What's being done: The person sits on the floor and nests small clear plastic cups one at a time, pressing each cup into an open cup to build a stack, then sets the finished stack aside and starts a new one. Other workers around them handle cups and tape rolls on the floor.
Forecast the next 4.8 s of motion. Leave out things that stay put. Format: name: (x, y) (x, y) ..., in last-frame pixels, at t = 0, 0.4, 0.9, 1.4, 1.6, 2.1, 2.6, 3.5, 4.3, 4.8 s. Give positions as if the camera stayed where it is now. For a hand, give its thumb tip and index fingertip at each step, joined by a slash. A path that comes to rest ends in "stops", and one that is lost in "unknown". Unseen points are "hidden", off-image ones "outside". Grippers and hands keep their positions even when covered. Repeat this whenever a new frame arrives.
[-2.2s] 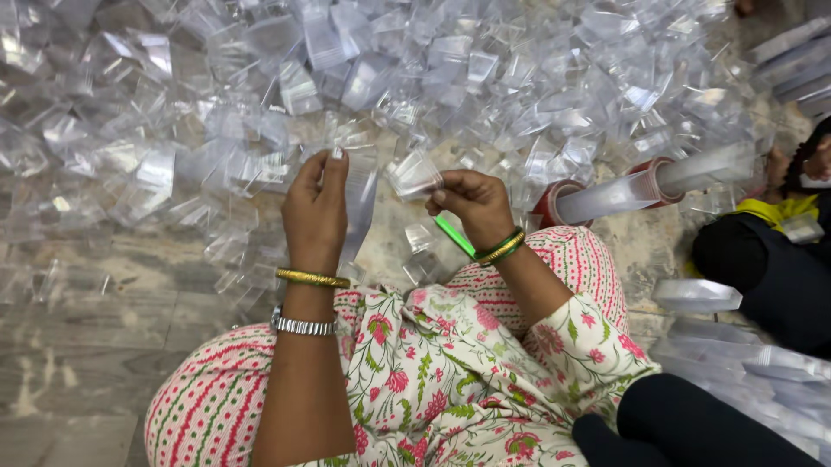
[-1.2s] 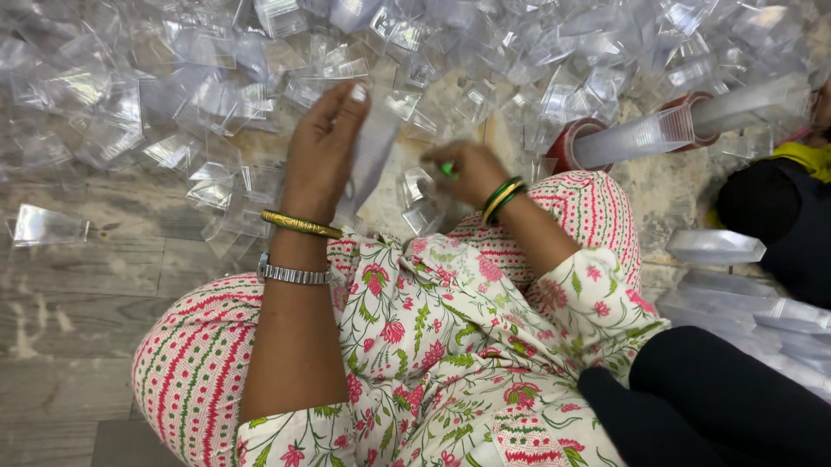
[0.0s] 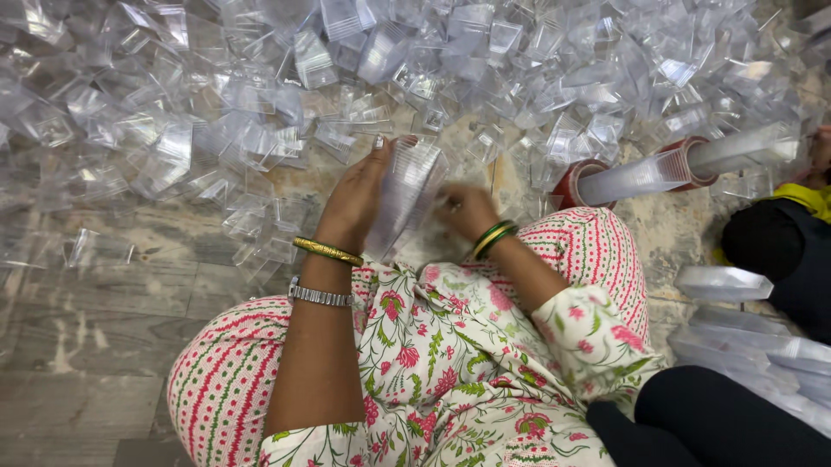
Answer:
stack of clear plastic cups: (405, 195) (425, 221) (440, 222) (454, 196) (458, 191) (475, 175) (512, 152) (478, 189) (451, 215) (413, 180)
left hand: (383, 143)/(408, 141) (417, 163)/(435, 165) (415, 156)/(441, 185) (441, 185)/(442, 177) (433, 191)/(445, 186) (436, 193)/(444, 192) (445, 187)/(457, 190) (392, 148)/(431, 145) (422, 164)/(467, 171) (365, 145)/(382, 119)
right hand: (434, 209)/(434, 194) (463, 173)/(444, 163) (472, 245)/(453, 169) (482, 203)/(468, 140) (487, 199)/(475, 136) (495, 192)/(493, 123) (528, 170)/(525, 120) (475, 236)/(511, 147) (691, 141)/(715, 114) (686, 164)/(683, 152)

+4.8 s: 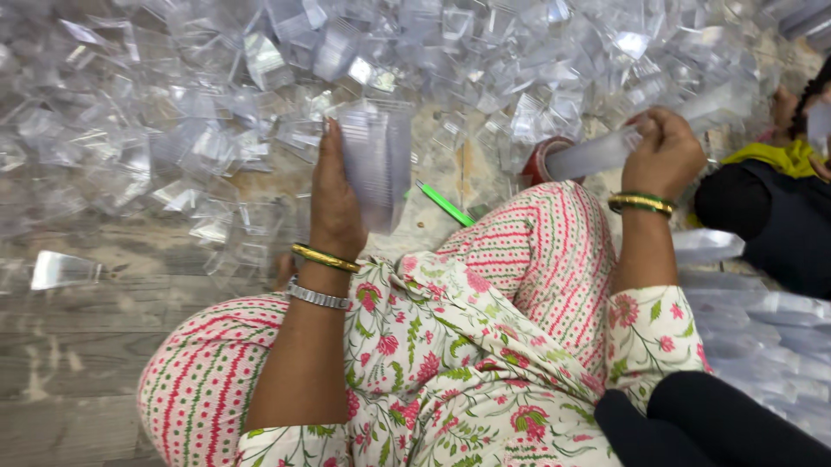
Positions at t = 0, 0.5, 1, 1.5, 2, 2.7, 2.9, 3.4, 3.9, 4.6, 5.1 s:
stack of clear plastic cups: (377, 166) (370, 170) (379, 173) (380, 175) (404, 175) (393, 163) (417, 188) (542, 226) (627, 237) (558, 206) hidden
left hand: (322, 134)/(340, 107) (296, 129)/(356, 101) (336, 136)/(368, 105) (375, 156)/(365, 116) (415, 192)/(386, 127) (404, 168)/(372, 117) (362, 147)/(377, 127) (313, 161)/(331, 163) (311, 190)/(312, 192) (404, 290)/(391, 248) (344, 300)/(329, 261)
right hand: (648, 128)/(644, 117) (439, 143)/(422, 125) (413, 169)/(409, 138) (439, 179)/(438, 143) (438, 144)/(431, 140) (443, 147)/(451, 108) (435, 168)/(441, 124) (590, 210)/(547, 156) (641, 228)/(635, 191) (582, 233)/(599, 210) (531, 173)/(581, 151)

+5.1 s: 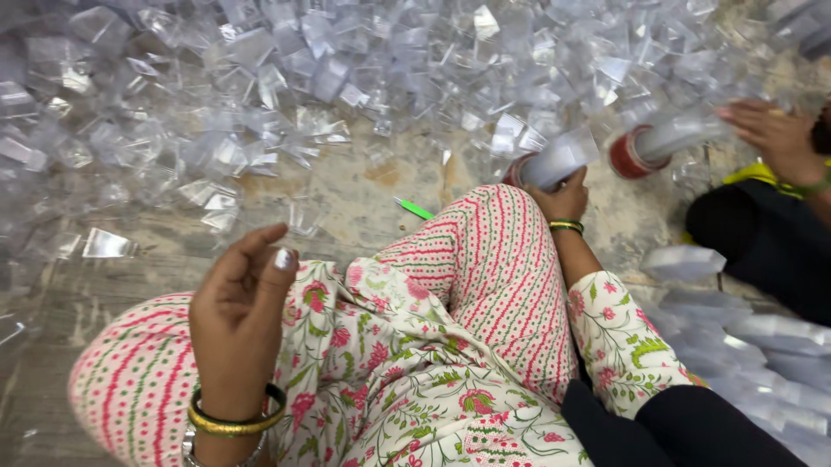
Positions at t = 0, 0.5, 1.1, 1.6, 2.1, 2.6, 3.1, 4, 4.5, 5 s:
tall stack of clear plastic cups: (558, 160) (593, 133) outside hidden hidden hidden hidden hidden hidden hidden
short stack of clear plastic cups: hidden hidden hidden hidden hidden hidden hidden (321, 144) (318, 153) (317, 176)
left hand: (284, 261)/(279, 231) (294, 282)/(288, 259) (139, 281)/(50, 272) unknown
right hand: (522, 180)/(573, 160) (555, 159)/(605, 129) (277, 285)/(232, 167) (359, 209)/(346, 182) (343, 185)/(334, 166) (237, 238)/(222, 218) (273, 106)/(258, 100) (338, 143)/(338, 119) (322, 153)/(328, 135) (342, 186)/(337, 157)

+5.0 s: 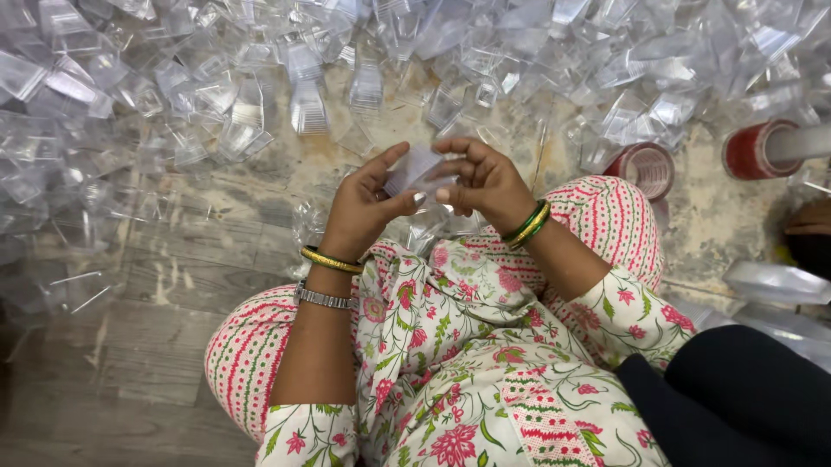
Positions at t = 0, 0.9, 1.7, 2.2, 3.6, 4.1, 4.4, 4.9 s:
short stack of clear plastic cups: (413, 171) (459, 189) (438, 219) (434, 217) (316, 176) (348, 185) (421, 193) (417, 163)
clear plastic cup: hidden hidden hidden hidden (386, 176) (437, 152) (428, 153) hidden
right hand: (443, 190)/(438, 153) (484, 211)/(482, 192) (468, 236)/(455, 221) (462, 206)/(451, 202) (387, 194)/(391, 165) (444, 163)/(441, 138) (446, 164)/(449, 136) (452, 176)/(446, 162)

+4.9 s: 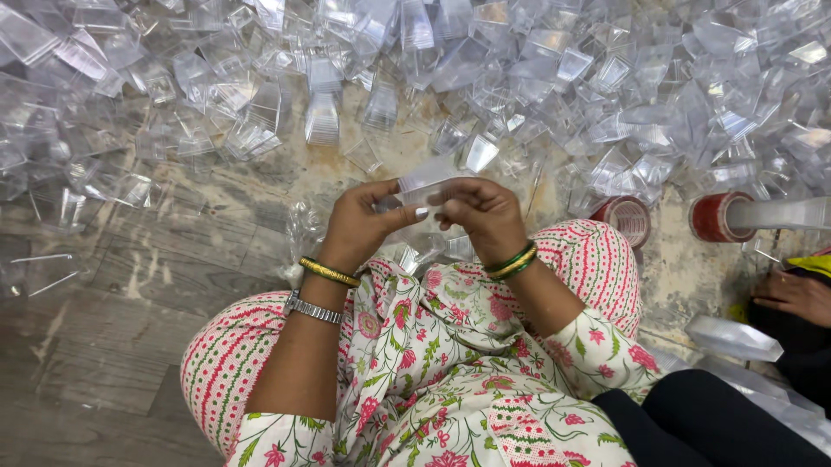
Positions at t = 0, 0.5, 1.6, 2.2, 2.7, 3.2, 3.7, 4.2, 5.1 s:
short stack of clear plastic cups: (423, 184) (399, 200) (362, 186) (390, 217) (421, 207) (424, 221) (399, 212) (394, 218) (439, 213)
clear plastic cup: hidden hidden (389, 113) (451, 183) (444, 202) hidden hidden hidden hidden
left hand: (418, 213)/(414, 189) (416, 211)/(405, 196) (360, 154)/(356, 161) (396, 188)/(392, 184) (431, 234)/(431, 175) (431, 235)/(432, 186) (407, 189)/(406, 161) (395, 176)/(390, 177) (432, 232)/(435, 179)
right hand: (455, 202)/(451, 187) (469, 185)/(464, 178) (393, 141)/(383, 109) (458, 181)/(457, 168) (444, 204)/(436, 189) (459, 199)/(452, 187) (495, 199)/(497, 194) (478, 199)/(481, 192) (461, 205)/(452, 192)

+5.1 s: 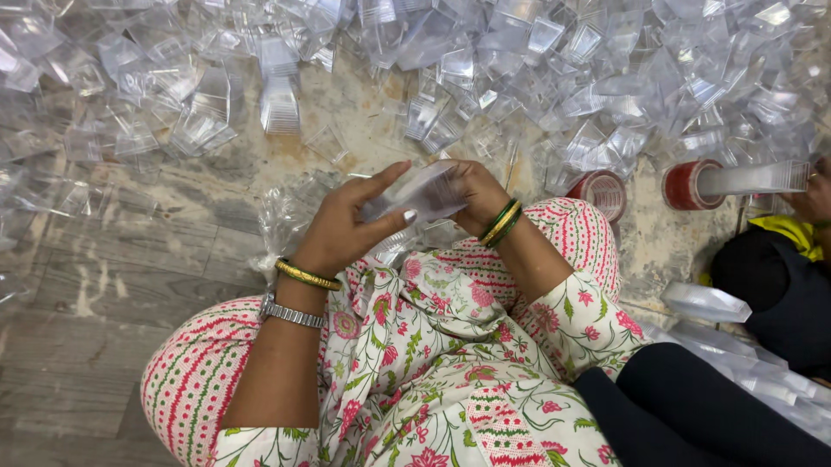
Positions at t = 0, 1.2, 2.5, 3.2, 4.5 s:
short stack of clear plastic cups: (413, 198) (396, 209) (370, 194) stops
left hand: (406, 219)/(405, 163) (407, 208)/(391, 173) (366, 165)/(359, 141) (362, 153)/(352, 133) (337, 144)/(361, 149)
right hand: (436, 188)/(425, 175) (439, 189)/(429, 184) (458, 210)/(456, 201) (443, 196)/(441, 191) (439, 226)/(440, 217)

